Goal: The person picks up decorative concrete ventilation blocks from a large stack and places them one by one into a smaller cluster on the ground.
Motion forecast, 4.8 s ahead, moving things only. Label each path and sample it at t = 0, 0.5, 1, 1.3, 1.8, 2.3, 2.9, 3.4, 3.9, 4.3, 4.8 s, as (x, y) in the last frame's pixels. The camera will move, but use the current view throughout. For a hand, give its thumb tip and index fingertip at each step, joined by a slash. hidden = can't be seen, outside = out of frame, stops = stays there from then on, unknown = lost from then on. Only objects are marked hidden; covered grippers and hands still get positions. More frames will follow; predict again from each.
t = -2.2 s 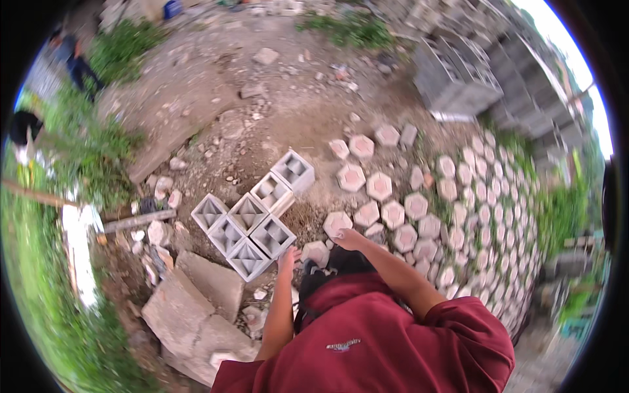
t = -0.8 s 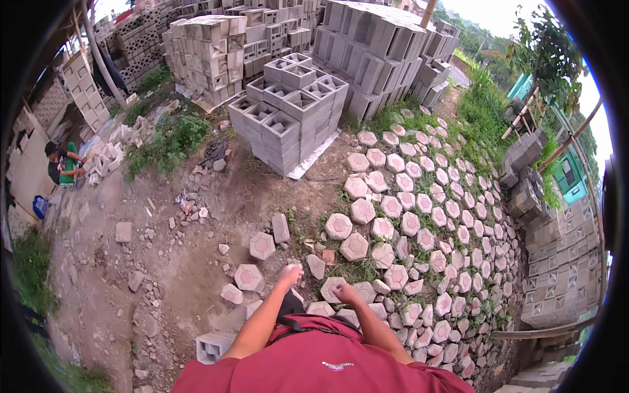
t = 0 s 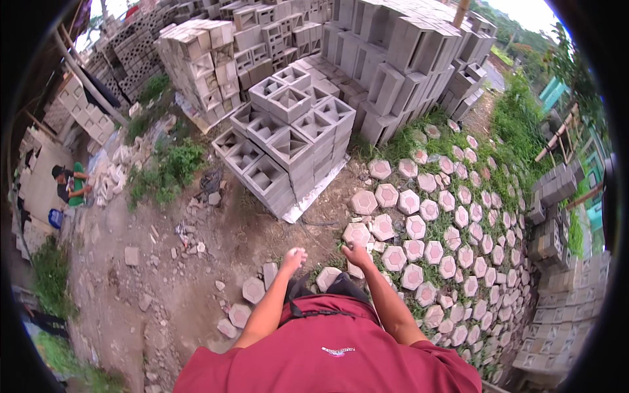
square concrete ventilation block with triangular facets: (289, 102) (289, 102) (289, 102) (289, 102) (292, 102) (292, 105) (310, 107) (293, 144) (304, 238) (300, 299) (275, 367)
left hand: (305, 250)/(307, 253) (311, 172)/(314, 177) (294, 121)/(297, 126) (281, 111)/(283, 120) (284, 109)/(279, 118) (277, 109)/(280, 120) (289, 127)/(297, 125) (283, 173)/(287, 166) (332, 273)/(321, 266) (335, 319)/(322, 315) (309, 386)/(298, 381)
right hand: (344, 247)/(351, 241) (348, 188)/(353, 184) (334, 126)/(338, 126) (320, 104)/(324, 107) (299, 96)/(303, 97) (302, 98)/(304, 105) (314, 93)/(313, 106) (288, 124)/(287, 139) (268, 224)/(279, 234) (260, 296)/(276, 299) (240, 358)/(252, 360)

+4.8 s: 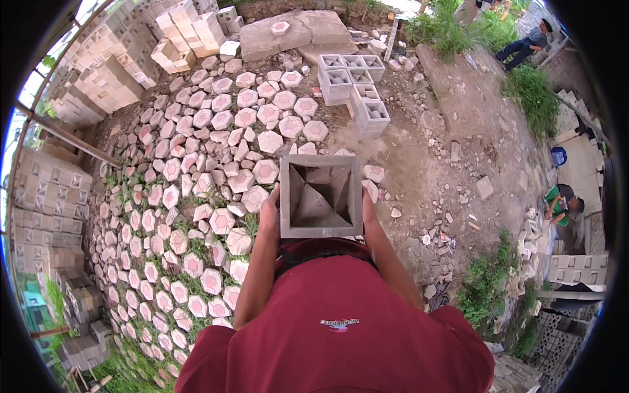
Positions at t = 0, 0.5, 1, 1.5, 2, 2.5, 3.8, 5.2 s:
square concrete ventilation block with triangular facets: (321, 196) (300, 102) (315, 65) (336, 56) (337, 71) (337, 105) (342, 105) hidden
left hand: (277, 184)/(290, 184) (272, 90)/(281, 96) (297, 54)/(305, 61) (321, 50)/(325, 57) (317, 63)/(316, 74) (323, 102)/(327, 104) (329, 95)/(329, 101) (350, 116)/(346, 119)
right hand: (361, 184)/(347, 187) (337, 105)/(329, 104) (329, 76)/(332, 79) (339, 65)/(341, 70) (330, 79)/(332, 86) (333, 115)/(333, 118) (337, 111)/(340, 116) (333, 123)/(333, 131)

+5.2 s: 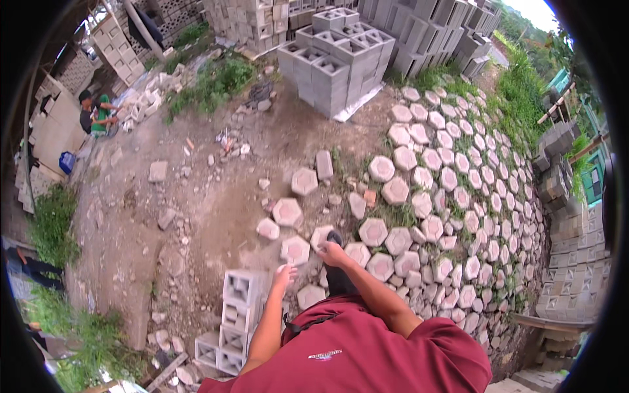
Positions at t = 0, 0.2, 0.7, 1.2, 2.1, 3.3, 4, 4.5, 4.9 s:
square pale concrete ventilation block with curved insert: (345, 15) (345, 15) (345, 15) (345, 15) (345, 15) (333, 11) (331, 16) (347, 10) (362, 12)
left hand: (287, 266)/(291, 268) (286, 217)/(289, 221) (325, 125)/(328, 131) (329, 69)/(332, 76) (350, 39)/(352, 44) (333, 19)/(332, 29) (332, 24)/(331, 27) (339, 15)/(339, 28) (353, 17)/(356, 23)
right hand: (316, 256)/(317, 250) (328, 212)/(329, 209) (350, 140)/(352, 141) (356, 82)/(357, 83) (373, 47)/(372, 49) (344, 14)/(345, 13) (337, 16)/(338, 16) (353, 11)/(355, 13) (367, 10)/(367, 13)

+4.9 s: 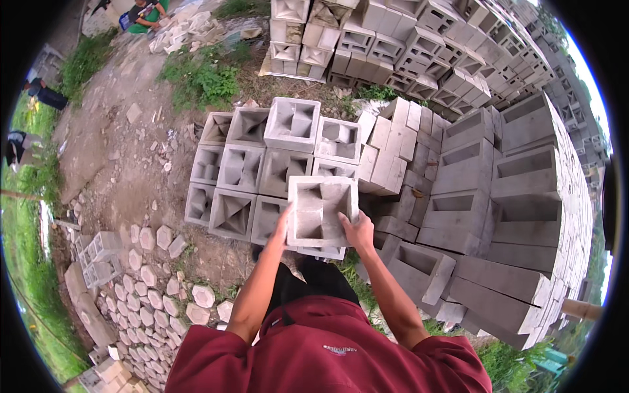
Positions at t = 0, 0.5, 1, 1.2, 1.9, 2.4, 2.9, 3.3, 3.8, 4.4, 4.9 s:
square pale concrete ventilation block with curved insert: (322, 211) (229, 243) (145, 296) (139, 310) (100, 316) (86, 326) (79, 321) (66, 303) (72, 291) (96, 284) (111, 271)
left hand: (291, 204)/(304, 208) (200, 248)/(213, 242) (141, 316)/(147, 306) (141, 331)/(145, 321) (107, 336)/(109, 326) (91, 339)/(92, 331) (80, 330)/(83, 325) (66, 313)/(68, 308) (71, 296)/(74, 293) (95, 295)/(99, 291) (111, 286)/(113, 279)
right hand: (349, 215)/(354, 215) (265, 219)/(254, 220) (144, 260)/(152, 268) (130, 277)/(140, 284) (88, 291)/(99, 296) (80, 315)/(84, 310) (79, 316)/(81, 311) (67, 299)/(69, 296) (75, 293)/(77, 288) (96, 286)/(98, 281) (111, 272)/(113, 268)

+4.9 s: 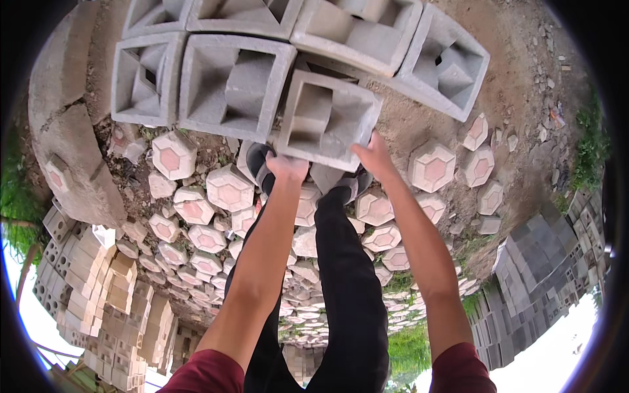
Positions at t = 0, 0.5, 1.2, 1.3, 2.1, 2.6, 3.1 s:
square pale concrete ventilation block with curved insert: (328, 120) (333, 103) (331, 104) (329, 100) (323, 99) stops
left hand: (268, 149)/(285, 129) (275, 129)/(283, 111) (270, 118)/(281, 103) (269, 114)/(282, 99) (270, 138)/(296, 135) (383, 343)/(375, 297) (504, 339)/(490, 325)
right hand: (354, 146)/(360, 129) (354, 128)/(360, 117) (381, 101)/(360, 99) (381, 99)/(362, 100) (405, 158)/(376, 158) (419, 367)/(401, 359) (461, 364)/(456, 353)

